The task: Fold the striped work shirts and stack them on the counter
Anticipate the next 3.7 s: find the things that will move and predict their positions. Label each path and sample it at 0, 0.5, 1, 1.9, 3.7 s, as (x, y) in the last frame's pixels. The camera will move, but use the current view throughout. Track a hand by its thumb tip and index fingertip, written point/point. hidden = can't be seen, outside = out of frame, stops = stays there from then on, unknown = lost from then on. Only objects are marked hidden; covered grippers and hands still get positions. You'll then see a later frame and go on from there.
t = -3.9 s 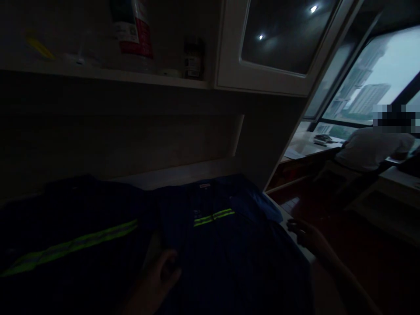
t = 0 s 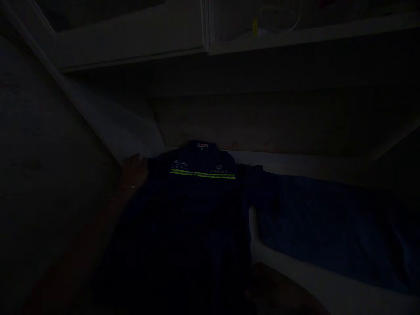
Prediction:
navy work shirt with thin green stripes and chest logos: (190, 227) (190, 233) (184, 235) (202, 215) (202, 215)
lighter blue work shirt with thin green stripe: (341, 232) (341, 232) (341, 232) (341, 232) (365, 234)
left hand: (145, 161)/(139, 158) (109, 260)/(112, 252) (107, 245)/(108, 231) (202, 209)/(198, 194) (370, 299)/(366, 280)
right hand: (245, 295)/(235, 292) (242, 294)/(226, 275) outside (213, 216)/(212, 205) (400, 216)/(396, 217)

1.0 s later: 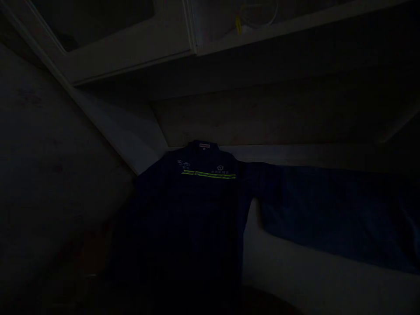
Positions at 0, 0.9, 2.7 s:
navy work shirt with thin green stripes and chest logos: (190, 227) (205, 207) (205, 207)
lighter blue work shirt with thin green stripe: (338, 219) (338, 219) (368, 216)
left hand: (121, 237)/(121, 225) (205, 201)/(200, 188) (371, 275)/(368, 259)
right hand: (224, 303)/(218, 298) (216, 208)/(215, 198) (409, 198)/(406, 199)

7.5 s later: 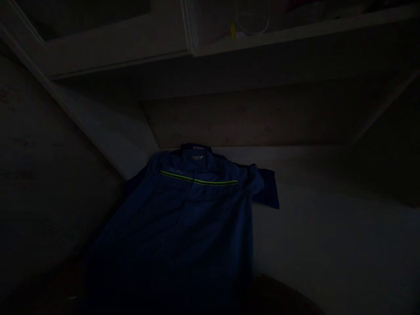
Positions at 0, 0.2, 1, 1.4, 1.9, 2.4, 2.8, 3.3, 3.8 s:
lighter blue work shirt with thin green stripe: (184, 232) (185, 230) (198, 200) (185, 208) stops
right hand: (245, 299)/(248, 312) (248, 277)/(253, 288) (214, 154)/(215, 158) (221, 169)/(220, 161) (266, 177)/(267, 174) (282, 209)/(276, 209) (275, 212)/(270, 214) (274, 214)/(268, 215) (273, 214)/(268, 214)

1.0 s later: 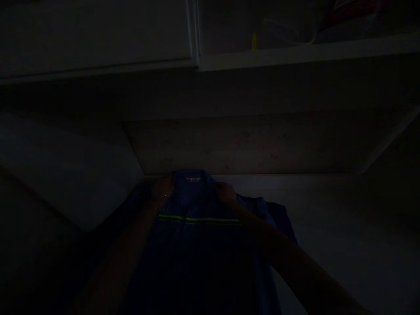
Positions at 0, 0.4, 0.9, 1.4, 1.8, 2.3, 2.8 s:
lighter blue work shirt with thin green stripe: (194, 254) (175, 278) stops
left hand: (175, 180)/(174, 179) (177, 199)/(177, 188) (161, 244)/(162, 229) (219, 271)/(220, 267) (219, 275)/(221, 271) stops
right hand: (214, 186)/(214, 189) (224, 208)/(221, 196) (283, 222)/(282, 215) (320, 282)/(306, 274) (310, 285)/(298, 284) (307, 288)/(295, 284) (305, 287)/(293, 281)

